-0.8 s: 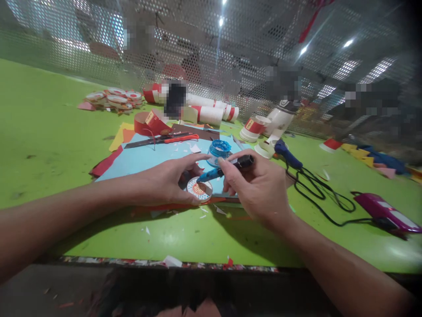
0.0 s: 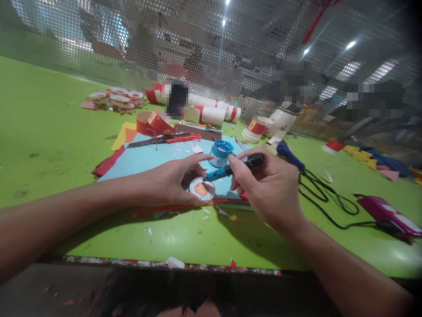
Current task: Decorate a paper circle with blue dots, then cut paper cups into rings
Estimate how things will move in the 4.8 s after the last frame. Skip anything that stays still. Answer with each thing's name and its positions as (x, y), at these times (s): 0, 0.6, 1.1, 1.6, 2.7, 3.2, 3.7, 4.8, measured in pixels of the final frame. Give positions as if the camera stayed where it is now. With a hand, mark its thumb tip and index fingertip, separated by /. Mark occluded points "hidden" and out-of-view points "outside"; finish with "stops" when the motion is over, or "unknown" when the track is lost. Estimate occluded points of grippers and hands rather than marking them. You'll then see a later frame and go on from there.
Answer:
black marker with blue paint-covered tip: (233, 168) (230, 170) (227, 173) (242, 163) (228, 170) (227, 171) (226, 171) (230, 169)
right hand: (230, 158)/(234, 168) (226, 161)/(230, 170) (223, 168)/(226, 173) (243, 151)/(245, 162) (225, 165)/(229, 169) (223, 166)/(227, 168) (222, 167)/(226, 168) (227, 165)/(231, 169)

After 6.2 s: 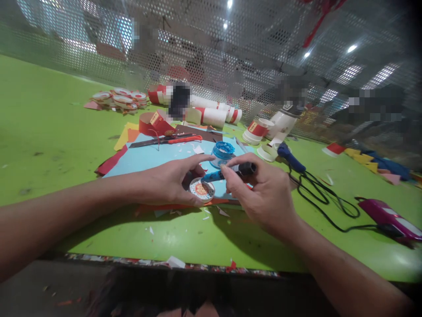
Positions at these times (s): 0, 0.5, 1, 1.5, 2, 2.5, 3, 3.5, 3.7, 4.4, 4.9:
black marker with blue paint-covered tip: (227, 173) (235, 171) (232, 172) (231, 172) (230, 172) (234, 171) (233, 171) (233, 173) (232, 173) (237, 174) (229, 173)
right hand: (223, 169)/(226, 171) (232, 164)/(234, 170) (228, 167)/(231, 171) (228, 166)/(232, 171) (227, 165)/(231, 170) (230, 164)/(235, 172) (229, 163)/(234, 171) (227, 164)/(233, 172) (226, 167)/(231, 175) (235, 163)/(239, 173) (226, 166)/(230, 171)

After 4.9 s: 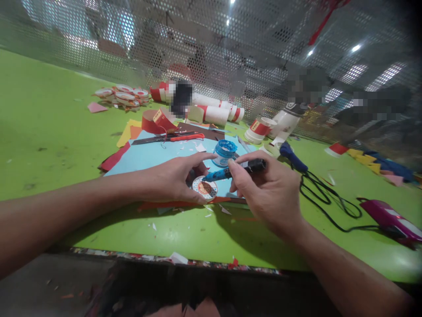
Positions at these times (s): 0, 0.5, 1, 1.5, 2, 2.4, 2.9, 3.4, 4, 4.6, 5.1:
black marker with blue paint-covered tip: (233, 171) (231, 171) (231, 170) (239, 169) (235, 170) (234, 169) (234, 169) (239, 168) (237, 168) (283, 119) (244, 135)
right hand: (230, 164)/(233, 169) (227, 165)/(231, 170) (227, 161)/(232, 170) (235, 159)/(241, 169) (230, 161)/(235, 169) (230, 162)/(235, 170) (227, 161)/(237, 174) (232, 159)/(241, 173) (233, 160)/(241, 174) (293, 98)/(291, 111) (244, 126)/(244, 133)

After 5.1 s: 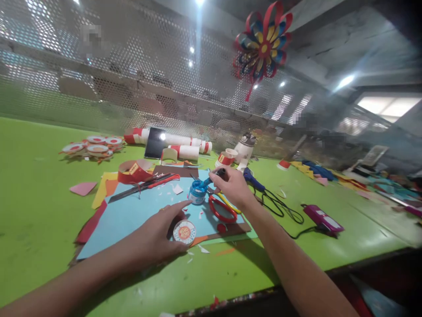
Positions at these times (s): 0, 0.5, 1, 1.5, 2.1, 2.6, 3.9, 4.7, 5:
black marker with blue paint-covered tip: (211, 180) (216, 176) (220, 174) (216, 176) (212, 180) (216, 176) (225, 183) (222, 185) (232, 181)
left hand: (183, 244)/(190, 203) (180, 242)/(189, 204) (181, 243)/(187, 205) (174, 249)/(177, 211) (175, 252)/(181, 211) (176, 249)/(182, 212) (183, 243)/(190, 206) stops
right hand: (210, 174)/(211, 177) (216, 172)/(215, 174) (221, 167)/(221, 174) (215, 173)/(214, 176) (210, 179)/(210, 181) (216, 173)/(214, 176) (233, 185)/(228, 183) (228, 186)/(224, 185) (236, 179)/(233, 179)

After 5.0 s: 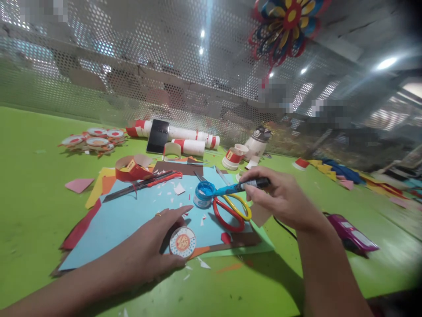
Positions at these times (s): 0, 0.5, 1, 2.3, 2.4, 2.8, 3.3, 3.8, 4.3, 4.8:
black marker with blue paint-covered tip: (240, 187) (233, 196) (218, 211) (204, 223) (204, 223) (204, 223) (206, 223) (203, 225) (202, 225) (211, 220)
right hand: (245, 186)/(241, 184) (245, 191)/(241, 188) (217, 206)/(219, 209) (202, 222)/(205, 223) (202, 223)/(204, 222) (202, 223)/(204, 223) (202, 221)/(205, 220) (200, 225)/(202, 222) (198, 223)/(202, 223) (206, 215)/(212, 217)

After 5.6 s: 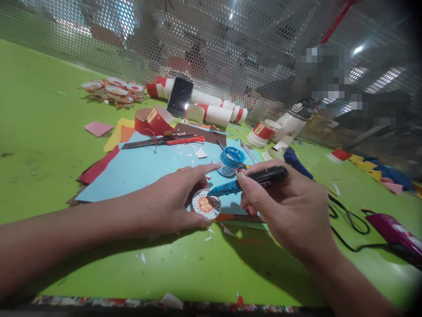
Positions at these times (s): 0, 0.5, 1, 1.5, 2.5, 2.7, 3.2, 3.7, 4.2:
black marker with blue paint-covered tip: (245, 182) (242, 183) (242, 185) (251, 183) (240, 188) (239, 188) (237, 188) (241, 187) (237, 189)
right hand: (240, 178)/(246, 184) (236, 181)/(242, 185) (237, 182)/(243, 184) (245, 178)/(249, 182) (233, 186)/(237, 187) (232, 186)/(236, 187) (229, 187)/(233, 187) (238, 183)/(241, 186) (230, 187)/(234, 187)

